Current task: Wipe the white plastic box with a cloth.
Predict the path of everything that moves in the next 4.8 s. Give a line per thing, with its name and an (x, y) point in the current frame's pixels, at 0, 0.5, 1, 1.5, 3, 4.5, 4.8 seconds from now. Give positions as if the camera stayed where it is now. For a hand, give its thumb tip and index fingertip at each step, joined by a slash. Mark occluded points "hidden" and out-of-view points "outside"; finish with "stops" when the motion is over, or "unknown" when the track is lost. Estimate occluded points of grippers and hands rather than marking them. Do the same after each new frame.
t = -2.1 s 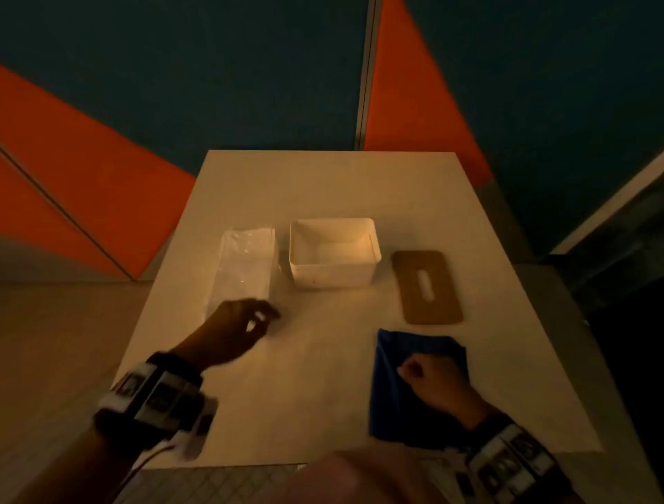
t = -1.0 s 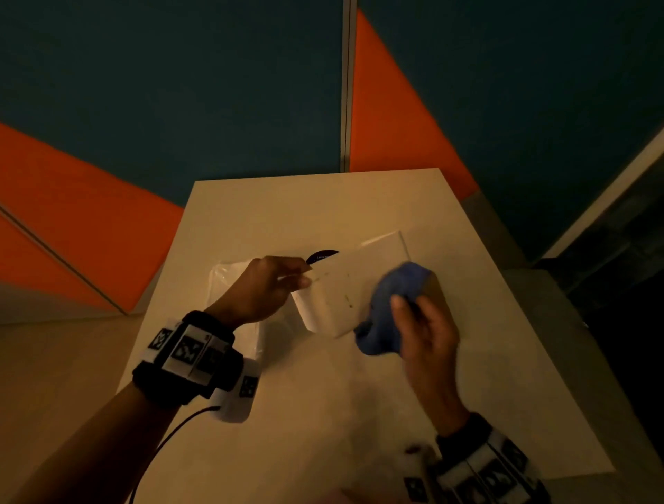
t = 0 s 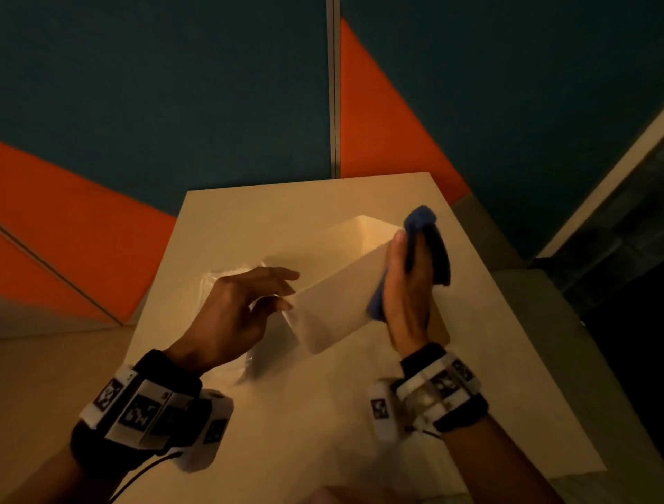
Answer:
white plastic box: (337, 281) (333, 267) (337, 264) (343, 273) (356, 234) (339, 235) (347, 250)
blue cloth: (417, 260) (378, 297) (390, 274) (400, 312) (428, 236) (382, 275) (409, 263)
left hand: (280, 297)/(293, 300) (317, 328)/(318, 244) (339, 326)/(316, 254) (330, 307)/(311, 242) (344, 295)/(291, 209) (352, 290)/(322, 224) (351, 304)/(319, 234)
right hand: (390, 229)/(390, 235) (366, 239)/(361, 245) (386, 244)/(395, 221) (382, 207)/(367, 238) (391, 210)/(446, 176) (396, 219)/(404, 202) (366, 242)/(405, 197)

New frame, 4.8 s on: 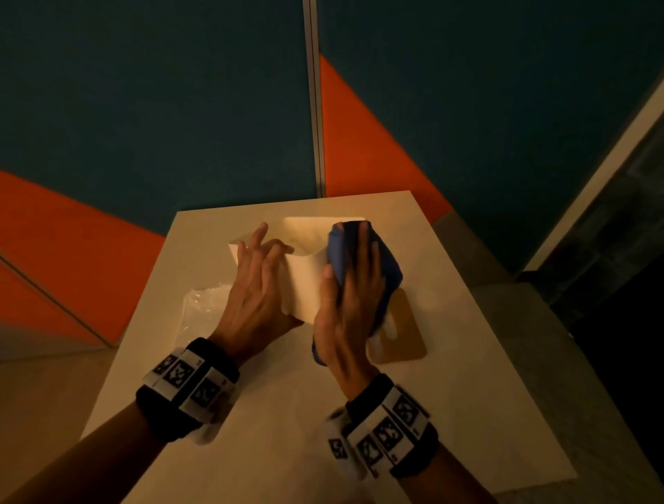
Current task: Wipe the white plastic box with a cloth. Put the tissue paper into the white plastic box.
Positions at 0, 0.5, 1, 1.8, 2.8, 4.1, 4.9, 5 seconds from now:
white plastic box: (306, 265) (305, 288) (299, 260) (299, 285) (291, 283) (294, 295) (293, 296) (279, 292)
blue cloth: (361, 275) (368, 325) (327, 306) (348, 332) (359, 338) (346, 387) (334, 384) (334, 384)
left hand: (320, 317)/(288, 251) (300, 318)/(276, 245) (302, 306)/(279, 243) (264, 321)/(234, 242) (247, 302)/(251, 290) (264, 312)/(259, 306) (267, 305)/(251, 305) (255, 299)/(240, 300)
right hand: (322, 257)/(360, 216) (339, 223)/(326, 246) (328, 227)/(339, 238) (360, 249)/(343, 266) (346, 312)/(354, 312) (318, 384)/(323, 350) (332, 296)/(347, 294) (326, 291)/(347, 278)

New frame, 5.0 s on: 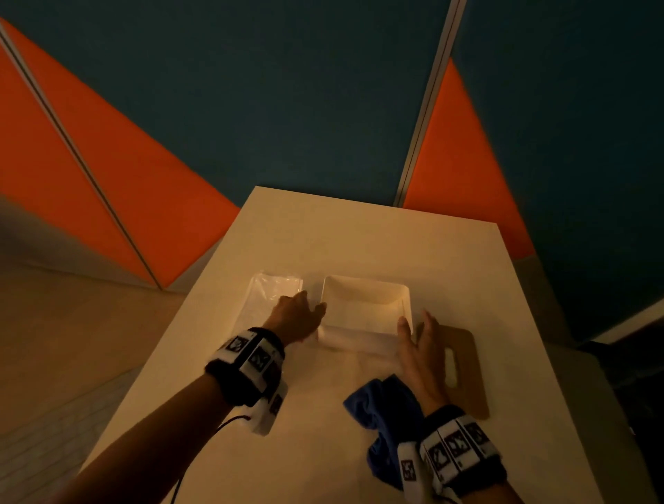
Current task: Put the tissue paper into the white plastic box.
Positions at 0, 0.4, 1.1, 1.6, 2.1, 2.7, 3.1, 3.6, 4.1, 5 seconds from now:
clear plastic tissue wrapper: (266, 312) (266, 312) (264, 326) (206, 308) (202, 320) stops
bunch of white tissues: hidden hidden hidden (235, 323) (236, 322) (230, 300) (227, 304) (249, 270) (367, 299) (362, 308)
left hand: (324, 304)/(306, 298) (248, 377)/(258, 359) (245, 335)/(249, 332) (204, 334)/(209, 331) (201, 340)/(204, 337) (255, 348)/(239, 326) (230, 346)/(220, 326) (233, 295)/(208, 273) (331, 302)/(342, 291) (335, 329)/(336, 308)
right hand: (401, 319)/(422, 309) (305, 321)/(300, 314) (290, 267)/(288, 269) (260, 308)/(236, 305) (256, 305)/(242, 305) (251, 307)/(243, 305) (280, 282)/(277, 271) (318, 250)/(324, 237) (399, 297)/(401, 289) (396, 313)/(394, 293)

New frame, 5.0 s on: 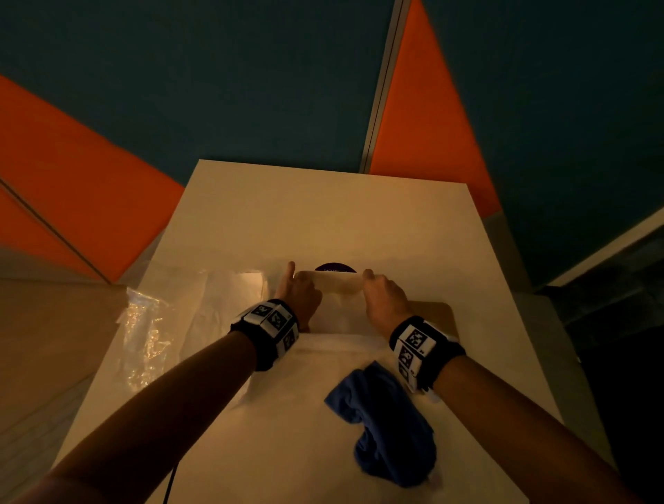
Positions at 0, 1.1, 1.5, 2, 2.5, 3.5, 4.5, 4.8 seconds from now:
bunch of white tissues: (337, 310) (325, 312) (320, 313) (320, 313) (320, 313) (320, 313) hidden hidden
bunch of white tissues: (228, 317) (228, 317) (207, 345) (201, 335) (188, 324) (201, 288) (345, 309) (346, 314)
left hand: (308, 323)/(307, 298) (203, 350)/(194, 337) (215, 361)/(180, 351) (209, 349)/(200, 340) (193, 368)/(168, 345) (169, 307)/(135, 290) (310, 319)/(315, 291) (319, 328)/(313, 303)
right hand: (373, 299)/(369, 276) (229, 313)/(221, 313) (200, 316)/(191, 317) (223, 311)/(191, 307) (235, 286)/(223, 270) (278, 248)/(283, 239) (375, 307)/(378, 297) (376, 309)/(375, 293)

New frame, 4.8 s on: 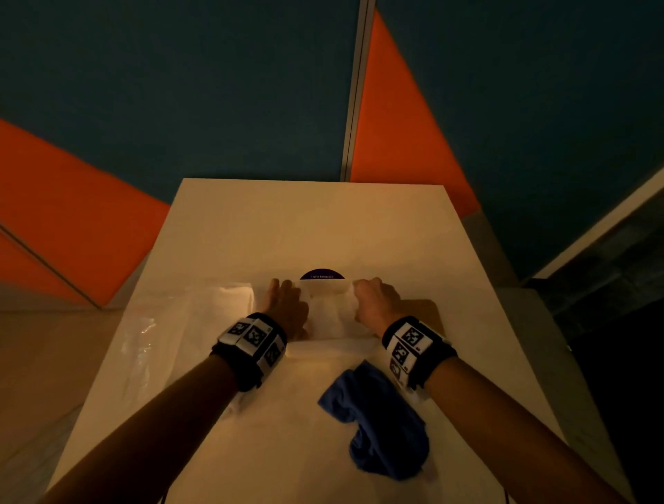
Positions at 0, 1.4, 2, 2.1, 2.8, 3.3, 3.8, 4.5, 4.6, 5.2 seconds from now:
bunch of white tissues: (216, 333) (216, 333) (195, 357) (196, 356) (193, 346) (185, 333) (190, 345) (139, 300) (149, 301) (217, 308)
left hand: (307, 332)/(300, 308) (196, 374)/(192, 358) (200, 375)/(175, 361) (193, 375)/(179, 358) (195, 365)/(178, 349) (184, 363)/(181, 352) (176, 374)/(166, 372) (122, 350)/(220, 332) (104, 342)/(189, 321) (162, 311)/(167, 297)
right hand: (361, 308)/(359, 294) (275, 318)/(269, 314) (189, 337)/(182, 335) (196, 334)/(190, 333) (197, 327)/(193, 331) (222, 293)/(218, 281) (230, 292)/(239, 287) (158, 250)/(163, 252) (182, 252)/(184, 253) (286, 291)/(283, 282)

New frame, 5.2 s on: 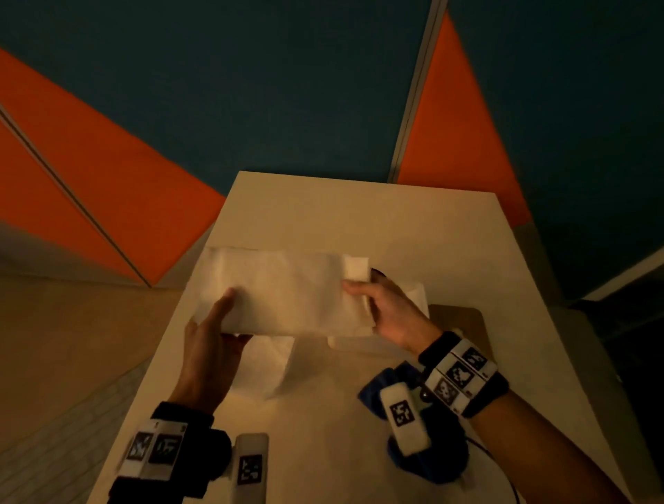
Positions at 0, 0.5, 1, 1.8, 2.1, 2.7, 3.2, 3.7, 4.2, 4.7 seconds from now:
bunch of white tissues: (285, 292) (393, 301) (377, 305) (378, 308) (378, 315) (379, 307) (379, 299) stops
bunch of white tissues: (259, 362) (259, 362) (259, 362) (259, 362) (259, 362) (259, 362) (254, 334) (253, 326) (247, 310) (243, 313)
left hand: (233, 291)/(235, 279) (368, 306)/(338, 269) (347, 303)/(351, 296) (351, 317)/(350, 300) (347, 317)/(347, 307) (257, 335)/(239, 319) (260, 340)/(235, 333) (262, 336)/(245, 331) (257, 335)/(252, 339) (241, 354)/(226, 342)
right hand: (343, 284)/(338, 276) (418, 309)/(435, 283) (411, 310)/(411, 287) (409, 350)/(414, 330) (402, 339)/(406, 327) (305, 303)/(294, 298) (258, 316)/(243, 310) (265, 309)/(253, 308) (269, 294)/(260, 286) (285, 300)/(274, 280)

